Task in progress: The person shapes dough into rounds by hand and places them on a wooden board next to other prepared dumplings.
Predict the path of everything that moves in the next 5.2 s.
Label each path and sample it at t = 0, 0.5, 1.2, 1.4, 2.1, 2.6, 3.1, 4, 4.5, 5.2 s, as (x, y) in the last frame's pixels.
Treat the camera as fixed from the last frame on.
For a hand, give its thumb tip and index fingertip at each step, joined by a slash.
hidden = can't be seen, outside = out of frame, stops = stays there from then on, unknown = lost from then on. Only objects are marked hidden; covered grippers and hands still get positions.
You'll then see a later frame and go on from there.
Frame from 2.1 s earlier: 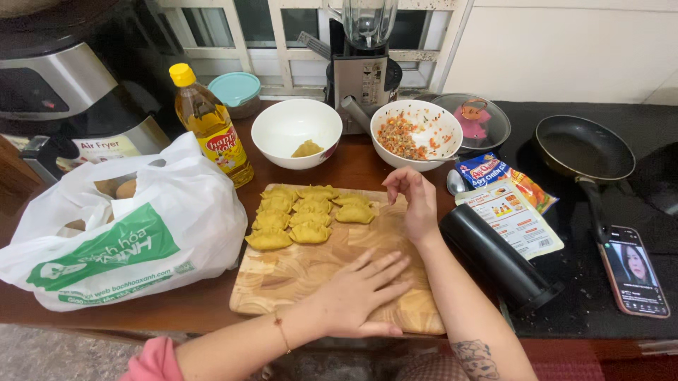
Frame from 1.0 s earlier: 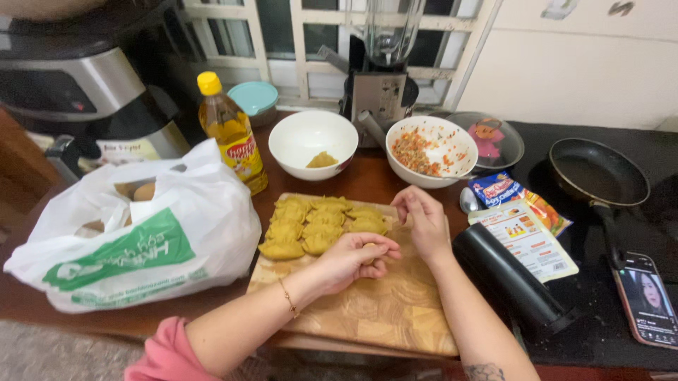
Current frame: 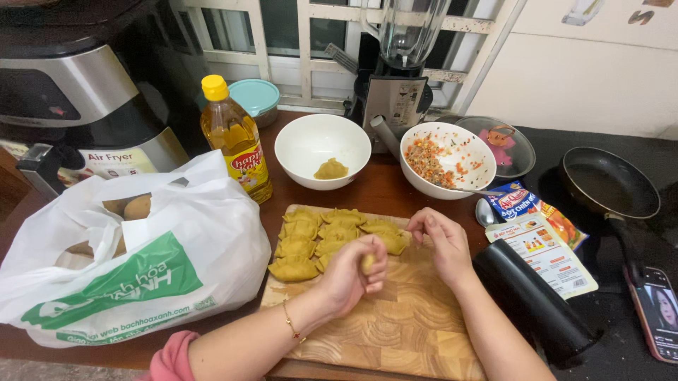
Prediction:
small piece of yellow dough: (368, 262) (355, 263) (360, 253) (360, 253) (362, 254) (374, 255) (387, 256) (423, 240) (442, 232) (437, 226)
left hand: (378, 247)/(379, 261) (360, 233)/(363, 264) (370, 235)/(368, 250) (386, 242)/(390, 240) (367, 226)/(367, 253) (385, 241)/(391, 240) (394, 264)/(406, 253) (409, 271)/(411, 261) (408, 275)/(407, 276) (409, 276)/(404, 281)
right hand: (427, 216)/(410, 233) (425, 216)/(409, 234) (415, 220)/(404, 237) (411, 218)/(399, 236) (410, 223)/(399, 241) (412, 222)/(399, 241) (409, 215)/(380, 235) (479, 205)/(459, 246) (441, 203)/(433, 222) (442, 211)/(440, 214)

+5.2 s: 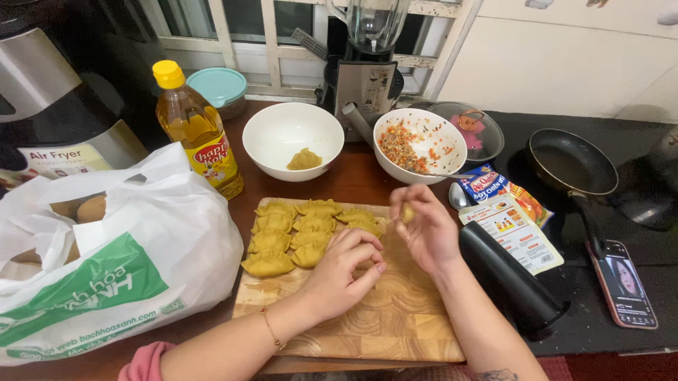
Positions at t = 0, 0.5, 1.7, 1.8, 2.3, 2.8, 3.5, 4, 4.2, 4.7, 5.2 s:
small piece of yellow dough: (408, 214) (430, 225) (415, 218) (397, 211) (415, 221) (408, 221) (398, 222) (424, 224) (396, 224) (391, 215) (396, 223)
right hand: (413, 199)/(411, 202) (443, 185)/(424, 233) (417, 210)/(418, 221) (398, 207)/(395, 207) (419, 190)/(415, 233) (396, 201)/(397, 210) (397, 201)/(385, 208) (436, 192)/(423, 228) (395, 208)/(391, 213) (391, 211)/(388, 206) (417, 217)/(427, 245)

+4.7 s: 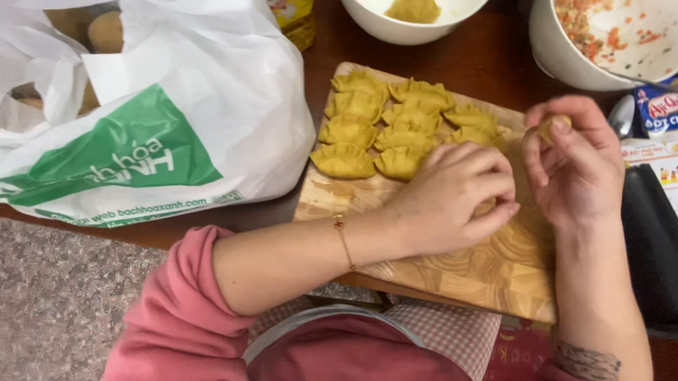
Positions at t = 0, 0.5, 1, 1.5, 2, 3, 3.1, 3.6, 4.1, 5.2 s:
small piece of yellow dough: (552, 129) (557, 144) (561, 158) (554, 156) (547, 154) (593, 155) (598, 155) (583, 130) hidden (619, 170)
right hand: (556, 123)/(551, 114) (622, 147)/(598, 191) (599, 104)/(550, 146) (568, 107)/(542, 118) (577, 108)/(533, 118) (578, 108)/(560, 108) (654, 107)/(577, 129) (610, 114)/(594, 113) (603, 100)/(581, 111) outside/(606, 182)

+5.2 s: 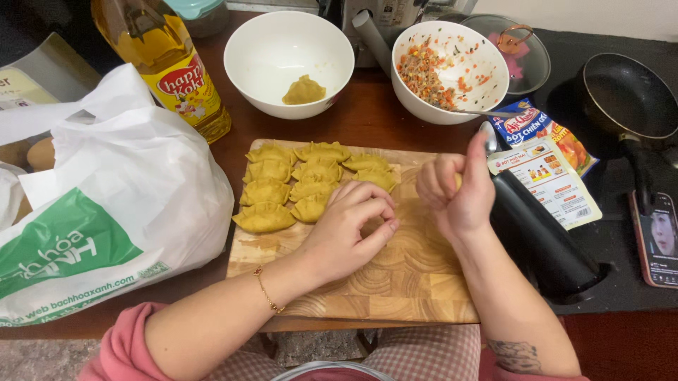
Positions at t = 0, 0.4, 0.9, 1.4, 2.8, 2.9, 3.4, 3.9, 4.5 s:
small piece of yellow dough: (458, 181) (431, 162) (442, 175) hidden (449, 182) (446, 180) (432, 172) (472, 177) hidden
right hand: (490, 134)/(454, 192) (417, 153)/(411, 148) (455, 154)/(440, 177) (482, 135)/(449, 193) (480, 133)/(447, 184) (499, 135)/(465, 190) (435, 143)/(429, 147) (506, 143)/(472, 183) (502, 140)/(471, 176)

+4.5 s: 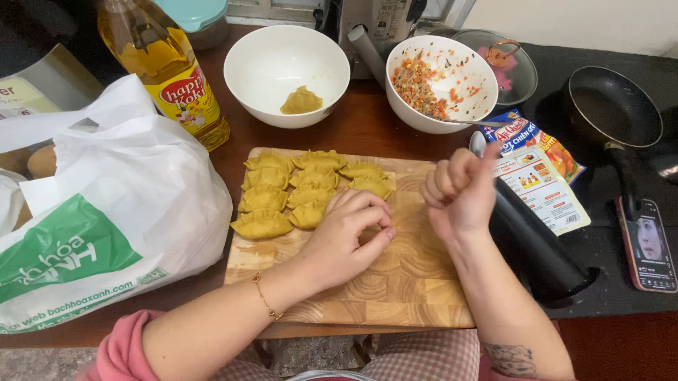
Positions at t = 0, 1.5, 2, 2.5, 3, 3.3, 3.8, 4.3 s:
small piece of yellow dough: hidden (436, 179) (426, 178) (401, 186) (377, 195) (352, 197) (332, 218) hidden
left hand: (391, 232)/(382, 235) (390, 233)/(383, 236) (390, 233)/(383, 236) (390, 234)/(383, 236) (370, 187)/(382, 182) (366, 199)/(360, 186) (329, 174)/(329, 225) (331, 172)/(329, 225)
right hand: (491, 148)/(463, 182) (450, 141)/(429, 174) (433, 158)/(424, 160) (490, 142)/(457, 196) (370, 208)/(369, 173) (419, 158)/(406, 150) (423, 147)/(403, 161) (434, 137)/(416, 153)

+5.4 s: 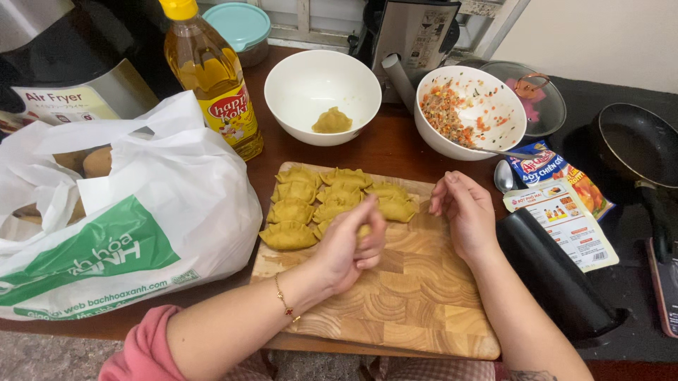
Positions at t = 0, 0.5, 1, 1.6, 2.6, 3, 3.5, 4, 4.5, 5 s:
small piece of yellow dough: (363, 231) (371, 232) (386, 227) (381, 234) (356, 231) (361, 231) (368, 231) (374, 231) (357, 232) (341, 232)
left hand: (372, 199)/(376, 231) (381, 203)/(396, 214) (386, 208)/(399, 212) (390, 214)/(396, 225) (364, 204)/(353, 242) (373, 199)/(373, 232) (390, 218)/(389, 224) (382, 219)/(389, 218) (367, 215)/(365, 228) (347, 198)/(337, 242)
right hand: (449, 175)/(434, 191) (439, 178)/(427, 196) (435, 180)/(424, 198) (431, 182)/(423, 201) (428, 184)/(421, 205) (424, 186)/(419, 207) (422, 188)/(418, 204) (424, 194)/(423, 210) (421, 194)/(423, 212) (418, 194)/(414, 211)

